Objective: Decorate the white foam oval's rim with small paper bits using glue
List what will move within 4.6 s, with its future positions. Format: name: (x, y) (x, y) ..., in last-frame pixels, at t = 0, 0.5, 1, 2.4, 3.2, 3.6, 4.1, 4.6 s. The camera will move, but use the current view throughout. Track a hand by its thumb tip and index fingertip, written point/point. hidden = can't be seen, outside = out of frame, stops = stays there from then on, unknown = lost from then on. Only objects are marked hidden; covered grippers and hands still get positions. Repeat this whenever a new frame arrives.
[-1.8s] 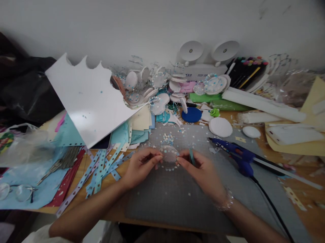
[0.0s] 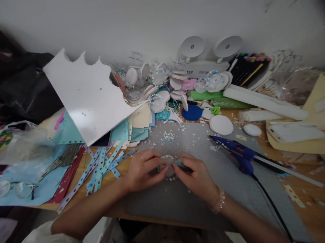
teal tweezers: (180, 165) (180, 167) (181, 169) (181, 168) (194, 164) (198, 165) (208, 161) (191, 171)
left hand: (164, 167)/(166, 165) (165, 165)/(163, 167) (164, 163)/(163, 166) (165, 164)/(165, 165) (176, 197)/(174, 151) (174, 181)/(172, 154) (173, 177)/(171, 152) (174, 183)/(171, 154)
right hand: (174, 164)/(178, 174) (174, 166)/(178, 176) (174, 167)/(175, 175) (175, 167)/(175, 170) (180, 159)/(179, 167) (180, 159)/(179, 167) (187, 156)/(186, 164) (178, 166)/(175, 166)

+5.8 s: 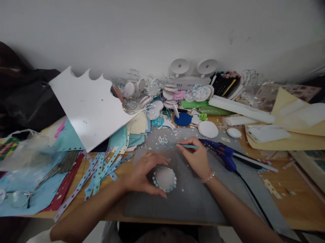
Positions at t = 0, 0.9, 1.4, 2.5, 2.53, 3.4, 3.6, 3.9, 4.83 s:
teal tweezers: (188, 146) (187, 150) (188, 151) (181, 160) (181, 160) (182, 158) (181, 158) (182, 158) (166, 175)
left hand: (165, 201)/(169, 167) (151, 152)/(148, 167) (147, 158)/(158, 155) (161, 163)/(162, 161) (160, 163)/(161, 161) (160, 162)/(160, 163) (161, 163)/(160, 164) (161, 163)/(161, 163) (156, 160)/(158, 174)
right hand: (178, 145)/(181, 146) (178, 148)/(181, 149) (180, 151)/(185, 151) (175, 162)/(181, 161) (175, 162)/(181, 161) (175, 159)/(181, 158) (174, 160)/(180, 158) (174, 159)/(180, 159) (166, 174)/(161, 176)

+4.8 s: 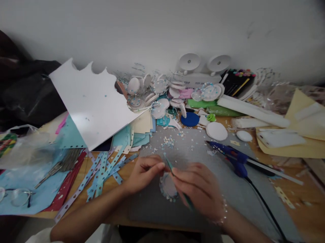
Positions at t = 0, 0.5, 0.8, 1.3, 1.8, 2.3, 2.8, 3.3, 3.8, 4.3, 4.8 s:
teal tweezers: (177, 181) (158, 179) stops
blue hot glue gun: (233, 154) (233, 154) (233, 154) (234, 153) (207, 150) (204, 155) (202, 155) (201, 155) (201, 157) (231, 153) (231, 154)
left hand: (165, 164)/(166, 178) (161, 163)/(156, 171) (161, 162)/(153, 169) (164, 164)/(156, 171) (166, 167)/(156, 173) (166, 170)/(154, 173) (167, 170)/(155, 173) (166, 171)/(155, 174) (167, 171)/(155, 174) (163, 167)/(157, 174) (162, 164)/(153, 172)
right hand: (176, 180)/(171, 182) (176, 188)/(168, 182) unknown

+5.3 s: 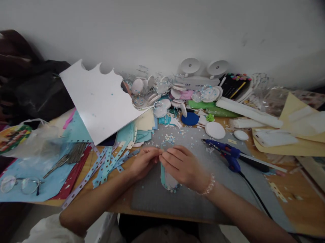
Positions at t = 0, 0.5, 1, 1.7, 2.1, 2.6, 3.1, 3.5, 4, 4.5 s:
white foam oval with blue and white decorated rim: (171, 181) (172, 179) (168, 174) (168, 173) (168, 173) (169, 174) (169, 174) stops
teal tweezers: (162, 169) (208, 144) (201, 150) (198, 153) (198, 153) (198, 153) (196, 153) (194, 152) (191, 152) (199, 144)
left hand: (162, 151)/(156, 161) (173, 166)/(171, 169) (169, 156)/(166, 165) (168, 155)/(165, 164) (169, 156)/(166, 165) (169, 156)/(166, 165) (169, 157)/(166, 166) (170, 157)/(167, 166) (169, 157)/(167, 166) (171, 157)/(169, 165)
right hand: (165, 162)/(158, 163) (197, 144)/(197, 144) (194, 150)/(197, 153) (190, 154)/(191, 155) (189, 155)/(190, 156) (189, 156)/(191, 155) (189, 155)/(189, 155) (187, 153)/(187, 155) (187, 151)/(187, 154) (189, 144)/(191, 144)

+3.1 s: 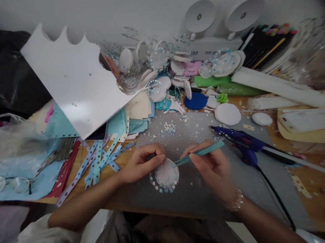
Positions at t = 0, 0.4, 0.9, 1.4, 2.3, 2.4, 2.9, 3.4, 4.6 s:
white foam oval with blue and white decorated rim: (167, 174) (167, 174) (167, 174) (168, 173) (175, 181) stops
teal tweezers: (201, 153) (199, 150) (194, 149) (205, 137) (206, 143) (208, 146) (196, 152) (198, 147) (194, 148)
left hand: (165, 156)/(162, 166) (166, 157)/(162, 167) (166, 157)/(163, 167) (168, 156)/(166, 165) (167, 153)/(170, 155) (166, 151)/(169, 152) (165, 150)/(168, 150) (165, 151)/(168, 153) (165, 156)/(166, 158)
right hand: (192, 154)/(191, 156) (190, 151)/(190, 154) (189, 149)/(189, 151) (192, 137)/(195, 137) (190, 141)/(193, 142) (191, 145)/(194, 145) (186, 154)/(191, 154) (189, 148)/(194, 147) (190, 148)/(195, 147)

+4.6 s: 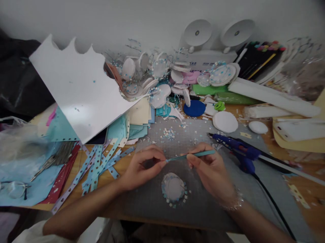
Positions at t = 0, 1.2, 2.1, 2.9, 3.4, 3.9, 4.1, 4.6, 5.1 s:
teal tweezers: (193, 156) (197, 154) (162, 195) (147, 175) (147, 175) (152, 176) (151, 178) (152, 181) (152, 181)
blue hot glue gun: (241, 148) (241, 148) (241, 148) (241, 148) (251, 134) (205, 152) (208, 153) (210, 155) (210, 155)
left hand: (165, 163)/(166, 165) (164, 158)/(164, 164) (160, 171)/(169, 177) (158, 155)/(152, 168) (159, 155)/(153, 168) (163, 161)/(153, 175) (164, 163)/(153, 178) (164, 167)/(152, 182) (164, 167)/(151, 181)
right hand: (188, 156)/(193, 155) (191, 154)/(196, 154) (163, 207)/(157, 198) (246, 168)/(254, 163) (226, 144)/(238, 149) (195, 160)/(203, 169) (196, 161)/(204, 172) (198, 162)/(208, 177) (198, 162)/(207, 176)

